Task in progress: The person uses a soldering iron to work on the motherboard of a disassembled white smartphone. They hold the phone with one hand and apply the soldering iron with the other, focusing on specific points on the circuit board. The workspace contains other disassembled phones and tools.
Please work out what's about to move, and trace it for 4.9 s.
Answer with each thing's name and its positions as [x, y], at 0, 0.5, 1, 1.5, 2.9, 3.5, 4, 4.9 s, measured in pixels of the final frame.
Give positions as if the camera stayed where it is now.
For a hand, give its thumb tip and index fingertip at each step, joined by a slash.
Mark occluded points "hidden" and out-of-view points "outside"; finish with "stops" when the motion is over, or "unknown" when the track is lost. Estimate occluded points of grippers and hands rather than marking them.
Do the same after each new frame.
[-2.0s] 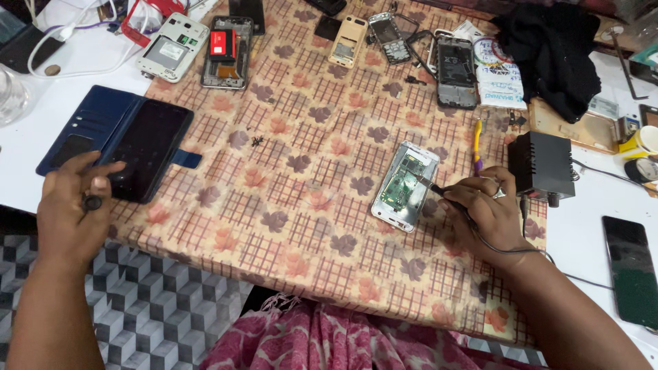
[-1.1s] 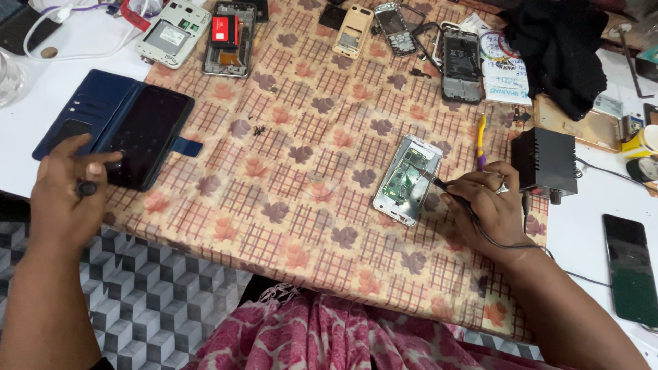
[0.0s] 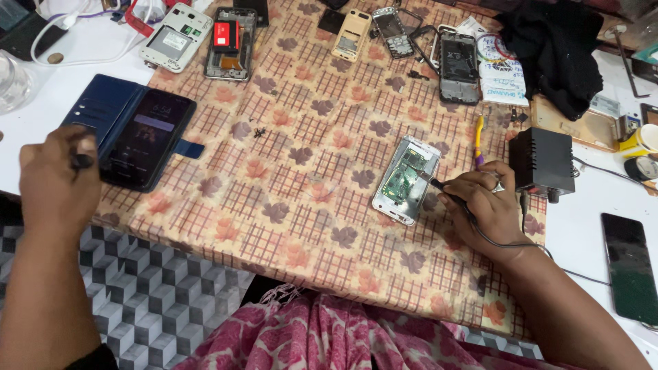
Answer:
black corded soldering iron: [444, 187] [446, 189] [444, 189] [444, 191] [444, 190] [443, 190] [445, 192] [475, 185]
green screwdriver with black cap: [80, 161] [116, 137] [79, 123] [49, 112] hidden [29, 107] [172, 145] [388, 126]
smartphone in blue wallet case: [142, 137] [142, 137] [142, 137] [138, 138] [140, 138] [137, 139] [149, 130] [180, 125]
left hand: [93, 145]/[82, 134] [135, 124]/[132, 110] [102, 134]/[48, 131] [108, 125]/[59, 128] [120, 180]/[57, 120] [91, 125]/[43, 121] [214, 168]/[193, 126] [394, 142]/[388, 84]
right hand: [443, 196]/[451, 191] [446, 201]/[452, 192] [450, 205]/[453, 190] [445, 201]/[450, 190] [443, 200]/[450, 191] [446, 203]/[449, 191] [445, 203]/[451, 193] [469, 189]/[480, 183]

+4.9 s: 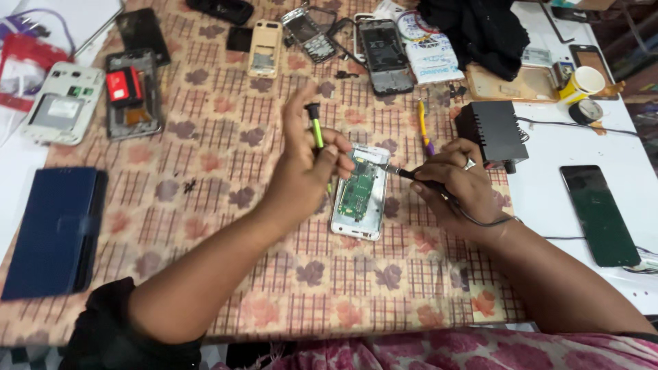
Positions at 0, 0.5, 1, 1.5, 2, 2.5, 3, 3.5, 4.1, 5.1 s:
black corded soldering iron: [419, 179] [419, 185] [427, 173] [425, 170] [424, 167] [419, 165] [418, 166] stops
green screwdriver with black cap: [319, 139] [342, 130] [363, 153] [357, 166] [363, 166] hidden hidden hidden [361, 159] [363, 159]
left hand: [330, 153]/[308, 96] [359, 144]/[338, 108] [376, 168]/[366, 134] [370, 177]/[362, 138] [367, 179]/[362, 151] [368, 180]/[366, 155] [368, 179]/[366, 151] [368, 180]/[364, 148] [363, 175]/[357, 142] [364, 175]/[361, 143]
right hand: [416, 183]/[422, 177] [419, 193]/[421, 184] [418, 180]/[427, 167] [416, 176]/[426, 163] [416, 173]/[426, 160] [412, 173]/[421, 158] [409, 172]/[417, 159] [409, 181]/[412, 165] stops

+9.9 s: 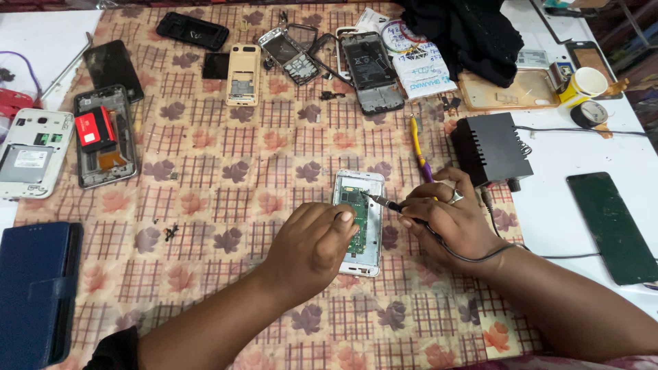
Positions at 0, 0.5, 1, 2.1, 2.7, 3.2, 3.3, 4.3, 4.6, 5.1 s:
right hand: [405, 220]/[408, 212] [406, 221]/[406, 213] [406, 219]/[409, 211] [406, 222]/[408, 212] [411, 210]/[419, 204] [406, 218]/[412, 212] [404, 220]/[411, 211] [406, 221]/[408, 213] stops

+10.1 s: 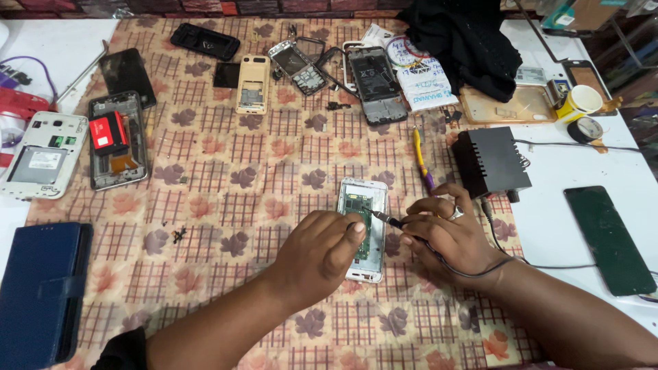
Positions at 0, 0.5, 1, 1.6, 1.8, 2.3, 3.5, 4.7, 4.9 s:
black corded soldering iron: [408, 228] [410, 229] [410, 230] [411, 229] [410, 231] [416, 228] [416, 230] [431, 226] [451, 218]
green screwdriver with black cap: hidden hidden hidden hidden hidden hidden hidden [350, 225] [359, 238]
left hand: [352, 239]/[361, 226] [355, 239]/[362, 229] [354, 241]/[360, 230] [354, 241]/[360, 230] [354, 241]/[360, 230] [353, 240]/[362, 230] [354, 239]/[361, 228] [356, 234]/[344, 213] [363, 245]/[358, 220]
right hand: [406, 239]/[407, 229] [408, 236]/[411, 229] [408, 235]/[411, 226] [406, 236]/[411, 229] [407, 238]/[409, 231] [413, 233]/[418, 226] [411, 234]/[416, 228] [428, 227]/[432, 223] [450, 224]/[456, 216]

